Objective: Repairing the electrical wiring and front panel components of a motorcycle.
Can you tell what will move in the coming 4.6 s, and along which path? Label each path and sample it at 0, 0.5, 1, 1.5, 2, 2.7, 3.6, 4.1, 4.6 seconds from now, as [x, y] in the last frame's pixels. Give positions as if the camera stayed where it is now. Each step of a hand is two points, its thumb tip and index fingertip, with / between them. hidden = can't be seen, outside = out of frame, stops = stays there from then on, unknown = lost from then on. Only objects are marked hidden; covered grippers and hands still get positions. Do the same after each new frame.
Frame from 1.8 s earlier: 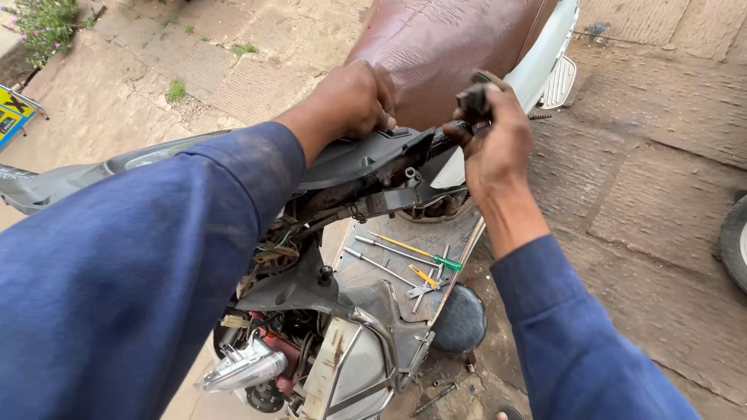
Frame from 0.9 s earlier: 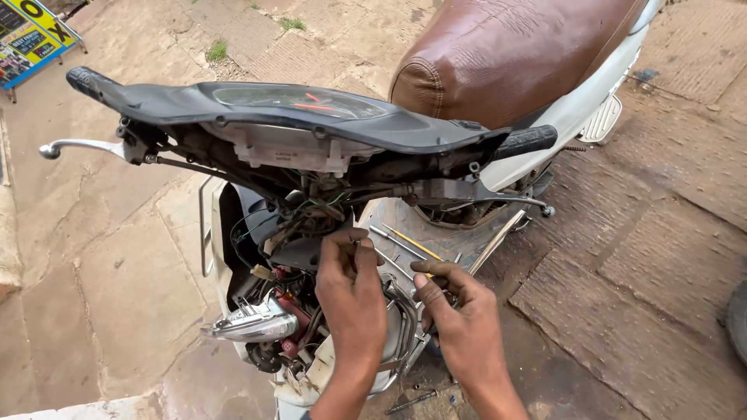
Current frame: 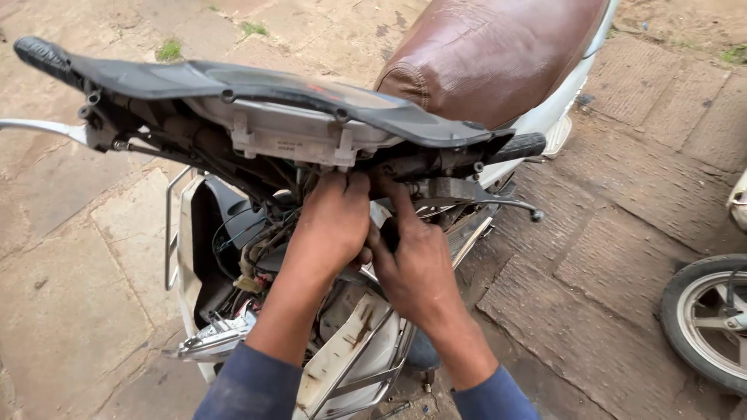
small black switch: [389, 233] [486, 254] [449, 193] hidden hidden hidden hidden hidden hidden
left hand: [359, 185]/[367, 200] [345, 176]/[346, 190] [340, 188]/[357, 187] [428, 209]/[427, 194] [492, 156]/[497, 135] [488, 164]/[500, 154] [506, 162]/[496, 155] [459, 148]/[443, 139] [479, 177]/[443, 174]
right hand: [369, 227]/[380, 178] [462, 243]/[456, 225] [451, 153]/[433, 145] [460, 212]/[433, 195] [561, 95]/[547, 93] [543, 126]/[513, 130] [534, 130]/[520, 142] [528, 141]/[520, 147] [536, 187]/[537, 164]

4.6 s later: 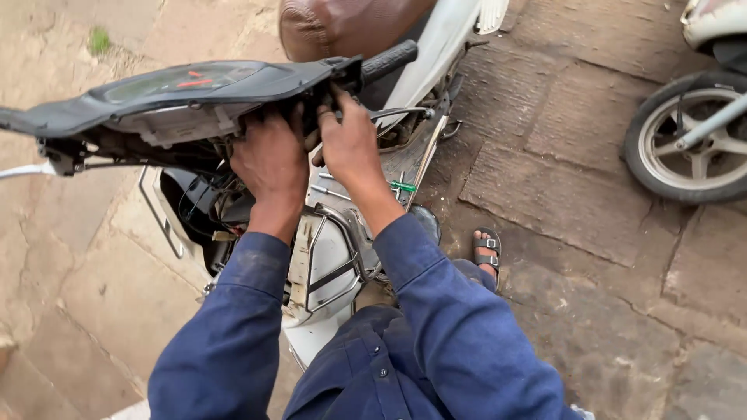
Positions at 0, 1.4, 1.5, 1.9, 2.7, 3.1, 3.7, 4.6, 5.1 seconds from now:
left hand: [297, 106]/[273, 115] [285, 135]/[282, 129] [285, 127]/[278, 127] [285, 130]/[286, 129] [292, 119]/[283, 117] [295, 124]/[288, 117] [292, 124]/[290, 121] [291, 140]/[285, 139] [262, 132]/[262, 121]
right hand: [331, 99]/[334, 77] [304, 126]/[293, 128] [306, 121]/[296, 129] [303, 127]/[291, 123] [312, 131]/[314, 103] [313, 135]/[315, 106] [318, 134]/[306, 117] [309, 114]/[294, 116] [337, 142]/[333, 129]

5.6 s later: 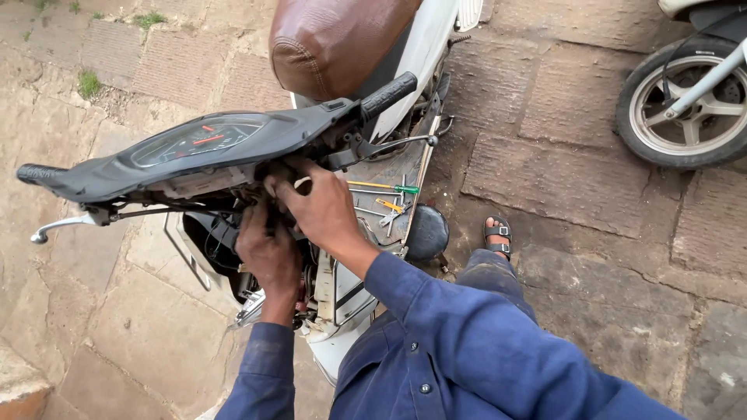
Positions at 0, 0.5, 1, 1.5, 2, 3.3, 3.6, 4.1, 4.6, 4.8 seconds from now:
long yellow screwdriver with green handle: [379, 186] [379, 186] [379, 186] [379, 186] [379, 186] [379, 186] [379, 186] [436, 190] [284, 311] [250, 342]
left hand: [273, 214]/[267, 191] [258, 206]/[270, 199] [318, 209]/[322, 201] [336, 192]/[332, 178] [339, 173]/[341, 163] [348, 183]/[346, 195] [321, 193]/[329, 212] [355, 206]/[355, 211] [223, 251]/[255, 261] [141, 288]/[173, 291]
right hand: [275, 180]/[285, 170] [263, 205]/[268, 184] [346, 174]/[346, 179] [335, 89]/[337, 79] [335, 108]/[335, 97] [411, 216]/[409, 212] [413, 190]/[410, 179] [451, 229]/[456, 220] [442, 352]/[445, 327] [363, 389]/[375, 355]

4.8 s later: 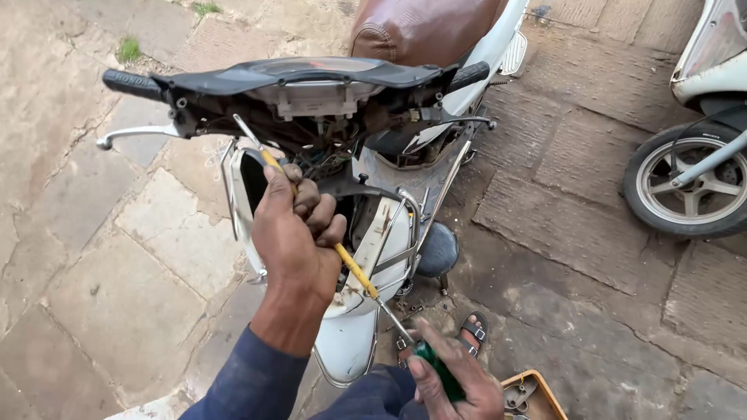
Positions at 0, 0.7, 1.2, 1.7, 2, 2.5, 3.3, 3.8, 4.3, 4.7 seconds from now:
long yellow screwdriver with green handle: [348, 259] [331, 297] [395, 267] [412, 246] [403, 219] [397, 212] [376, 207] [377, 216] [360, 206] [359, 217]
left hand: [265, 169]/[295, 182] [277, 182]/[308, 199] [353, 163]/[375, 178] [406, 165]/[419, 165] [400, 138]/[391, 112] [400, 138]/[391, 111] [397, 138]/[391, 104] [400, 136]/[391, 103] [413, 164]/[407, 172] [407, 161]/[415, 167]
right hand: [415, 358]/[426, 330] [403, 381]/[413, 347] [426, 360]/[436, 326] [424, 293]/[435, 258] [410, 260]/[419, 230] [409, 255]/[416, 230] [401, 254]/[413, 232] [430, 256]/[405, 251] [401, 245]/[425, 231] [401, 236]/[400, 237]

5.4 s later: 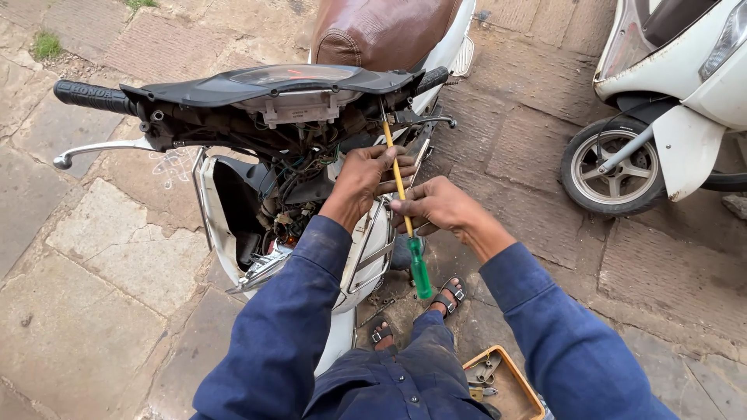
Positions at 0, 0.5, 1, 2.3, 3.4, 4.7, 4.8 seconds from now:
long yellow screwdriver with green handle: [404, 201] [405, 198] [408, 192] [506, 226] [370, 210] stops
grey handlebar cover with speedometer: [289, 81] [289, 81] [289, 81] [289, 81] [289, 81] [301, 114] [302, 112]
left hand: [398, 146]/[405, 152] [398, 136]/[397, 145] [384, 102]/[375, 108] [444, 181]/[434, 179] [426, 210]/[429, 208] [385, 112]/[371, 107] [384, 113]/[369, 105]
right hand: [393, 203]/[397, 215] [392, 199]/[405, 206] [394, 182]/[394, 199] [500, 236]/[499, 233] [441, 96]/[427, 83] [403, 90]/[402, 98] [403, 90]/[402, 98]

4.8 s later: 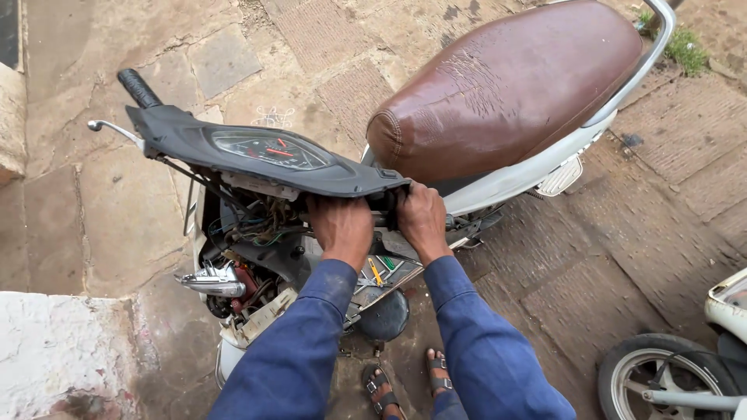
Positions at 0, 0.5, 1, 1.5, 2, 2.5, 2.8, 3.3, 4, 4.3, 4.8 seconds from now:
left hand: [359, 197]/[353, 180] [369, 206]/[355, 191] [377, 200]/[367, 183] [375, 206]/[364, 181] [373, 192]/[362, 183] [373, 197]/[364, 185] [371, 200]/[365, 189] [369, 217]/[368, 219] [304, 345]/[308, 324] [236, 349]/[236, 327] [212, 222]/[217, 203]
right hand: [400, 183]/[402, 189] [402, 185]/[404, 189] [408, 187]/[409, 190] [411, 188]/[412, 194] [411, 188]/[414, 198] [414, 189]/[415, 198] [415, 189]/[414, 196] [415, 186]/[414, 190] [373, 226]/[394, 195] [240, 255]/[271, 240] [233, 213]/[244, 206]

